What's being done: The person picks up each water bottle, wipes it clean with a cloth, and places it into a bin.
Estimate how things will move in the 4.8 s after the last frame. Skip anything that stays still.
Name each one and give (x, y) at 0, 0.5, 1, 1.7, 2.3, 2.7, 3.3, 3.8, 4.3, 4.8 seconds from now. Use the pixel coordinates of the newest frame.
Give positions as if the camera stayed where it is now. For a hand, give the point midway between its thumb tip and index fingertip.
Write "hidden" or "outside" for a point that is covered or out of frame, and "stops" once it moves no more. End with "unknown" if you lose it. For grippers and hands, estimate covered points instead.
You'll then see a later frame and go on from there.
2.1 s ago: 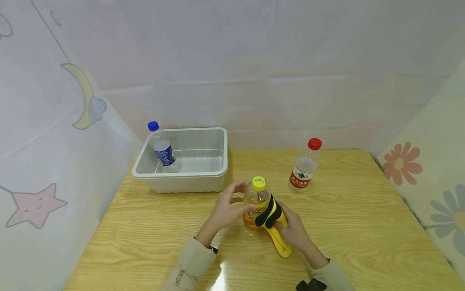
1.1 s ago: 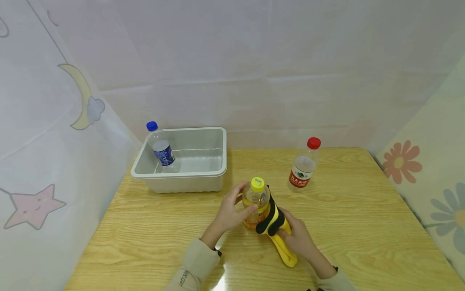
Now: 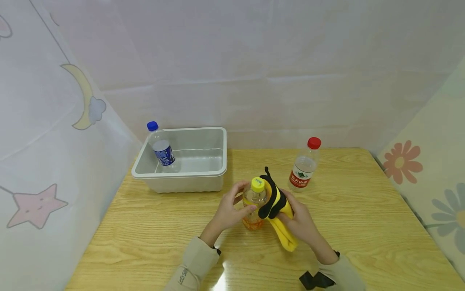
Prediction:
yellow cloth with black trim: (278, 209) (275, 211) (274, 216) (272, 222) (273, 223) (274, 225) (275, 227) (277, 228) (280, 217) (281, 211)
right hand: (282, 203) (279, 203) (277, 203) (274, 208) (276, 210) (277, 213) (278, 218) (282, 219) (285, 212) (287, 204)

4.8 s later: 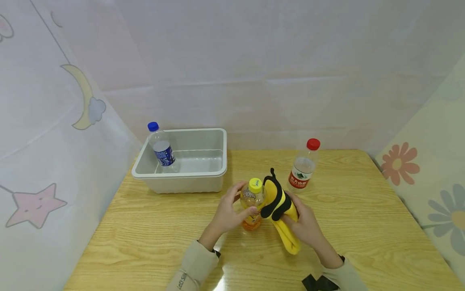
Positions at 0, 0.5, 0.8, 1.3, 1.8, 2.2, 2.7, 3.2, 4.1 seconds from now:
yellow cloth with black trim: (280, 211) (277, 209) (274, 210) (273, 213) (271, 218) (269, 223) (269, 224) (270, 226) (272, 229)
right hand: (286, 205) (281, 202) (278, 201) (276, 202) (273, 204) (271, 208) (271, 210) (272, 212) (274, 220)

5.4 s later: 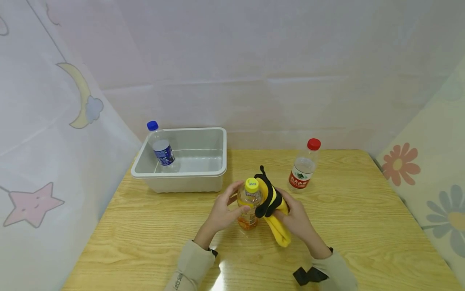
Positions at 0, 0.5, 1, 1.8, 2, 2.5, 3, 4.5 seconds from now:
yellow-capped drink bottle: (249, 205) (249, 205) (249, 205) (250, 205) (249, 206) (247, 206) (240, 206) (216, 208)
yellow cloth with black trim: (272, 208) (270, 209) (268, 214) (265, 225) (270, 220) (291, 223) (294, 228) (304, 229)
left hand: (252, 195) (252, 195) (252, 195) (252, 196) (251, 196) (249, 196) (240, 196) (215, 197)
right hand: (277, 201) (273, 199) (271, 201) (270, 211) (276, 210) (298, 218) (302, 228) (275, 201)

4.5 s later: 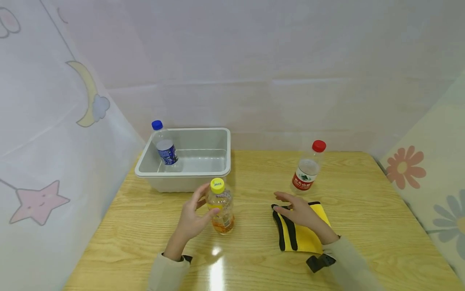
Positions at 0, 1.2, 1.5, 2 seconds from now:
yellow-capped drink bottle: (221, 208) (210, 207) (207, 206) (197, 192)
left hand: (219, 197) (205, 196) (201, 195) (189, 180)
right hand: (279, 202) (235, 170) (231, 170) (231, 171)

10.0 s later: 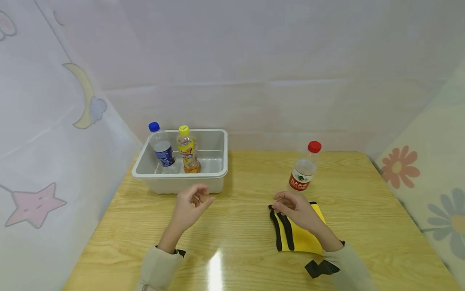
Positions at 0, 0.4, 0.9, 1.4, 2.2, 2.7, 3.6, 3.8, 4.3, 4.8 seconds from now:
yellow cloth with black trim: (300, 232) (300, 232) (300, 232) (300, 232) (300, 232) (300, 232) (300, 232) (300, 232) (296, 225) (296, 223)
red-capped water bottle: (304, 169) (304, 169) (304, 169) (304, 169) (304, 169) (304, 169) (302, 168) (300, 168) (293, 170) (285, 178)
left hand: (215, 196) (217, 207) (227, 208) (255, 187) (291, 165) (304, 159) (311, 161) (309, 161) (302, 164) (293, 171)
right hand: (279, 204) (292, 218) (299, 232) (298, 234) (298, 233) (297, 232) (297, 231) (297, 232) (297, 229) (299, 225)

